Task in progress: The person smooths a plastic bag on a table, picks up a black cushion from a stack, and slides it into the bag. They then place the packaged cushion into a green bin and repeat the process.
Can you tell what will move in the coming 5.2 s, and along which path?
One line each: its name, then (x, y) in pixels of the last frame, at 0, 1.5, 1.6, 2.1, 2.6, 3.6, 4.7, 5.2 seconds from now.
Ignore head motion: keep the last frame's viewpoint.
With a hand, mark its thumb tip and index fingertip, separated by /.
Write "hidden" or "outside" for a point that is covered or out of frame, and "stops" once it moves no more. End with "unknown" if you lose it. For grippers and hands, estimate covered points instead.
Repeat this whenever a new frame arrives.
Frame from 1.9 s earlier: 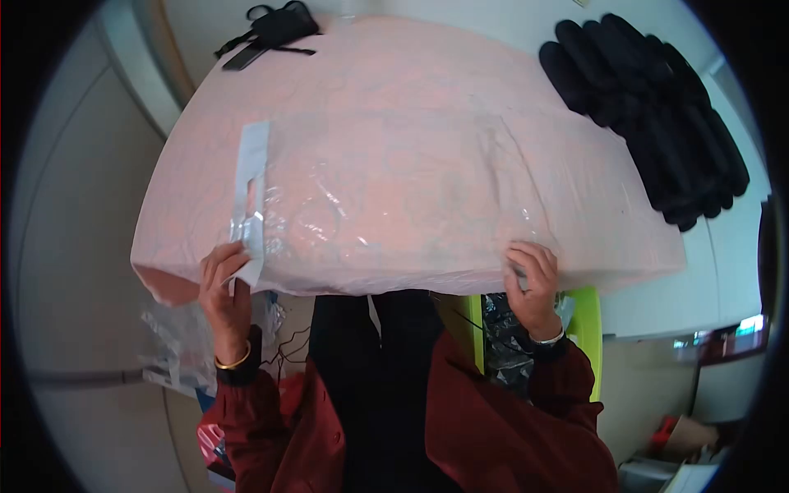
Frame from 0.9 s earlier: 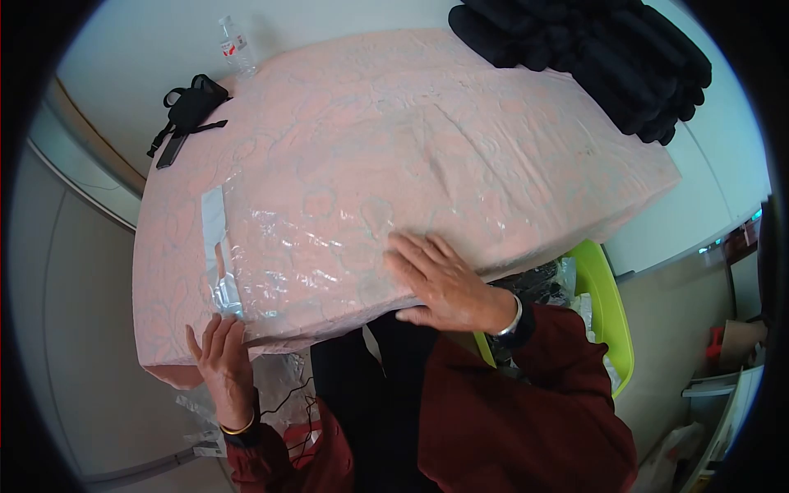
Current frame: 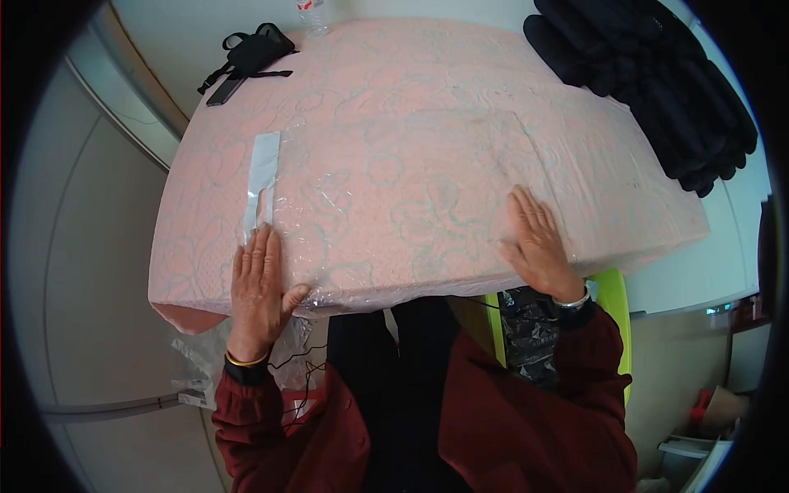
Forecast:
clear plastic bag with white handle strip: (401, 203) (404, 213) (404, 219) (395, 254) (394, 225) (393, 252) (397, 247) (372, 242)
left hand: (318, 291)/(277, 234) (317, 295)/(272, 242) (311, 305)/(267, 255) (330, 306)/(307, 276) (331, 269)/(296, 226) (402, 290)/(375, 236) unknown
right hand: (499, 250)/(513, 197) (508, 249)/(519, 202) (512, 267)/(522, 220) (467, 295)/(482, 234) (470, 253)/(483, 195) (403, 298)/(410, 229) (402, 284)/(402, 216) (467, 228)/(479, 176)

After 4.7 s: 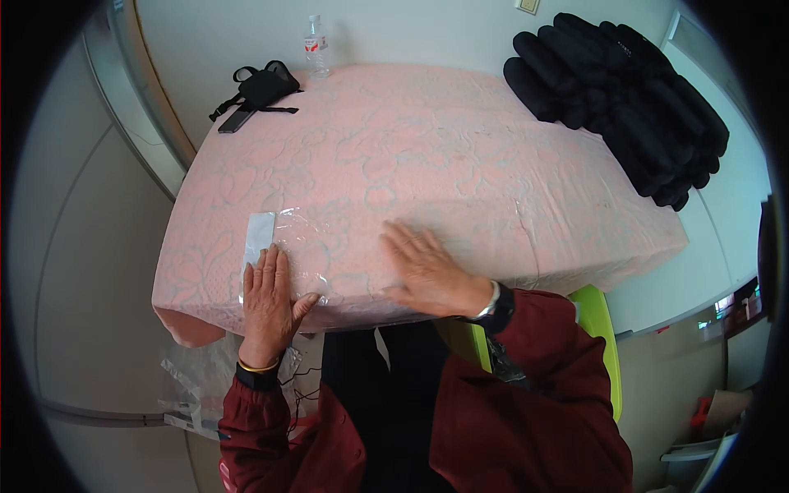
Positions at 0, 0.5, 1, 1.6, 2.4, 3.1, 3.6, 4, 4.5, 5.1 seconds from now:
clear plastic bag with white handle strip: (388, 259) (367, 257) (387, 262) (406, 194) (447, 208) (413, 211) (415, 206) (421, 201) (405, 205) (397, 210)
right hand: (393, 292)/(393, 233) (449, 246)/(459, 202) (485, 225)/(493, 216) (525, 190)/(528, 192) (515, 239)/(507, 237) (472, 279)/(467, 254) (444, 318)/(442, 286) (425, 330)/(425, 290) (440, 296)/(451, 252) (423, 280)/(433, 234)

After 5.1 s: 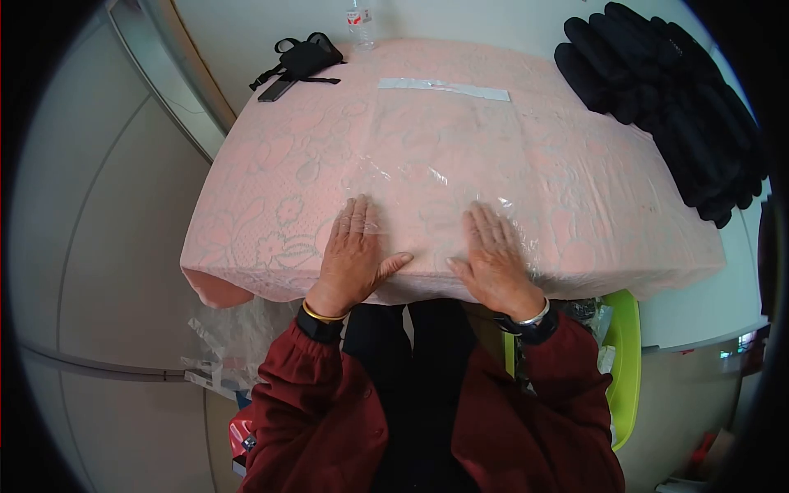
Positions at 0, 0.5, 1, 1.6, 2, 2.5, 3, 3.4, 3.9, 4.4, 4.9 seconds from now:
clear plastic bag with white handle strip: (434, 185) (415, 185) (408, 183) (404, 193) (398, 209) (411, 193) (408, 203) (417, 211) (419, 205) (426, 235) (405, 216)
left hand: (412, 262)/(378, 207) (382, 287)/(341, 240) (390, 253)/(364, 210) (369, 252)/(326, 207) (406, 333)/(408, 295) (412, 289)/(384, 234) (353, 318)/(313, 262) (453, 312)/(423, 233) (375, 286)/(340, 230) (349, 312)/(320, 256) (424, 293)/(402, 228)
right hand: (454, 260)/(469, 214) (455, 278)/(471, 229) (447, 251)/(471, 207) (446, 269)/(464, 224) (450, 337)/(437, 293) (448, 280)/(458, 222) (476, 310)/(495, 250) (446, 289)/(459, 228) (484, 275)/(506, 217) (492, 309)/(508, 250) (454, 298)/(463, 228)

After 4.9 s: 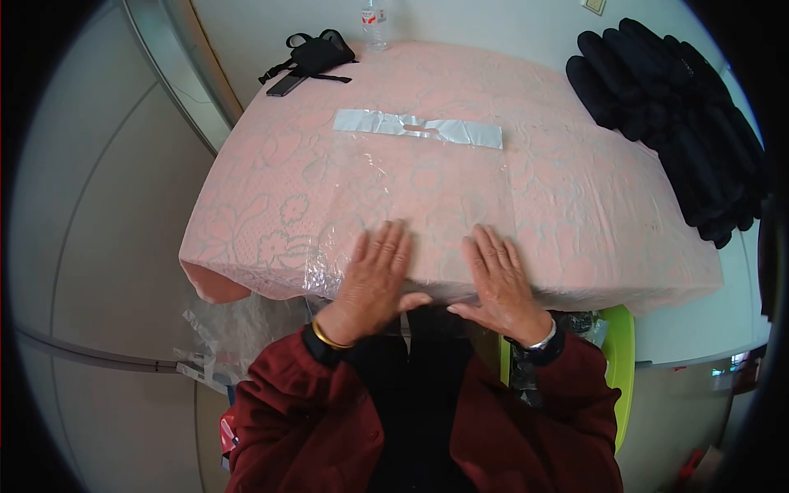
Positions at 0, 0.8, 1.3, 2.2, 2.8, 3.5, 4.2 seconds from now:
clear plastic bag with white handle strip: (413, 222) (417, 236) (422, 224) (423, 224) (436, 220) (444, 234) (405, 229)
left hand: (427, 300)/(409, 234) (388, 307)/(358, 236) (372, 285)/(344, 221) (419, 268)/(413, 200) (325, 230)/(309, 195) (347, 314)/(329, 284) (282, 274)/(295, 277)
right hand: (456, 307)/(470, 238) (469, 297)/(495, 227) (476, 295)/(498, 230) (448, 292)/(456, 222) (490, 263)/(508, 211) (491, 282)/(500, 233) (503, 316)/(519, 279)

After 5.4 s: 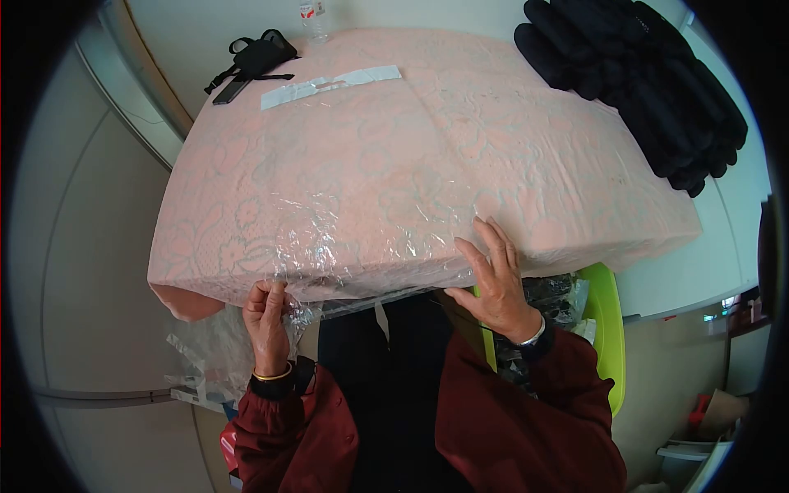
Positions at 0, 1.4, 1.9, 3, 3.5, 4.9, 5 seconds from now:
clear plastic bag with white handle strip: (364, 197) (367, 190) (380, 188) (403, 180) (412, 162) (430, 127) (433, 128)
black cushion with white lettering: (644, 142) (644, 142) (644, 142) (644, 142) (644, 142) (646, 126) (638, 127)
left hand: (275, 283)/(280, 292) (299, 267)/(299, 257) (397, 314)/(393, 264) (366, 255)/(344, 204) (370, 255)/(346, 205) (369, 251)/(356, 202) (373, 251)/(358, 198)
right hand: (464, 277)/(466, 241) (428, 274)/(433, 226) (413, 270)/(419, 208) (576, 199)/(576, 188) (594, 93)/(589, 94) (654, 157)/(670, 157) (645, 157)/(656, 156)

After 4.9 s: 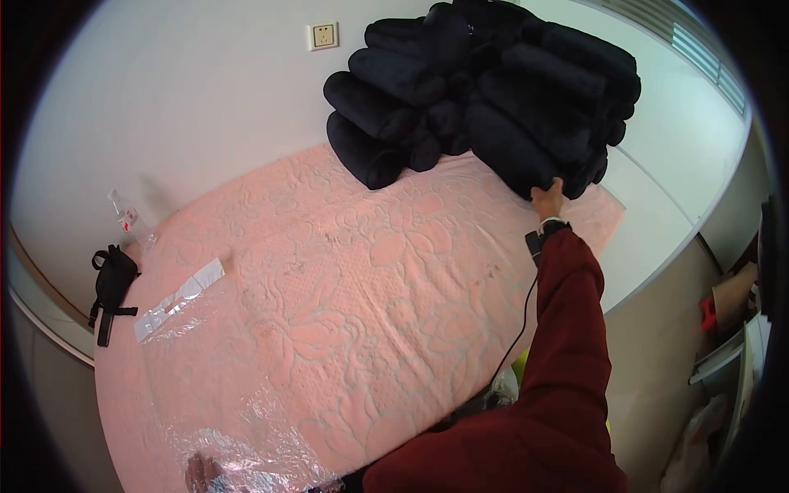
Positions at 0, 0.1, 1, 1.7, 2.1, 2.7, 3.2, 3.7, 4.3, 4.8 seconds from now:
clear plastic bag with white handle strip: (222, 394) (222, 397) (224, 404) (225, 397) (224, 407) (247, 418) (238, 456) (188, 378) stops
black cushion with white lettering: (512, 154) (501, 167) (446, 261) (446, 261) (446, 266) (421, 264) (304, 360) (227, 462) (228, 444) (244, 434)
black cushion with white lettering: (536, 99) (536, 99) (551, 174) (523, 175) (516, 184) stops
left hand: (245, 492)/(214, 463) outside/(212, 463) (241, 492)/(208, 464) outside/(206, 462) outside/(206, 463) outside outside outside/(149, 492) outside/(184, 468) outside/(177, 450)
right hand: (535, 186)/(554, 173) (521, 202)/(536, 189) (544, 219)/(567, 194) (513, 218)/(517, 219) (470, 300)/(488, 252) (455, 328)/(471, 275) (339, 422)/(326, 389) (325, 467)/(312, 435) (258, 492)/(187, 443) (291, 452)/(250, 384)

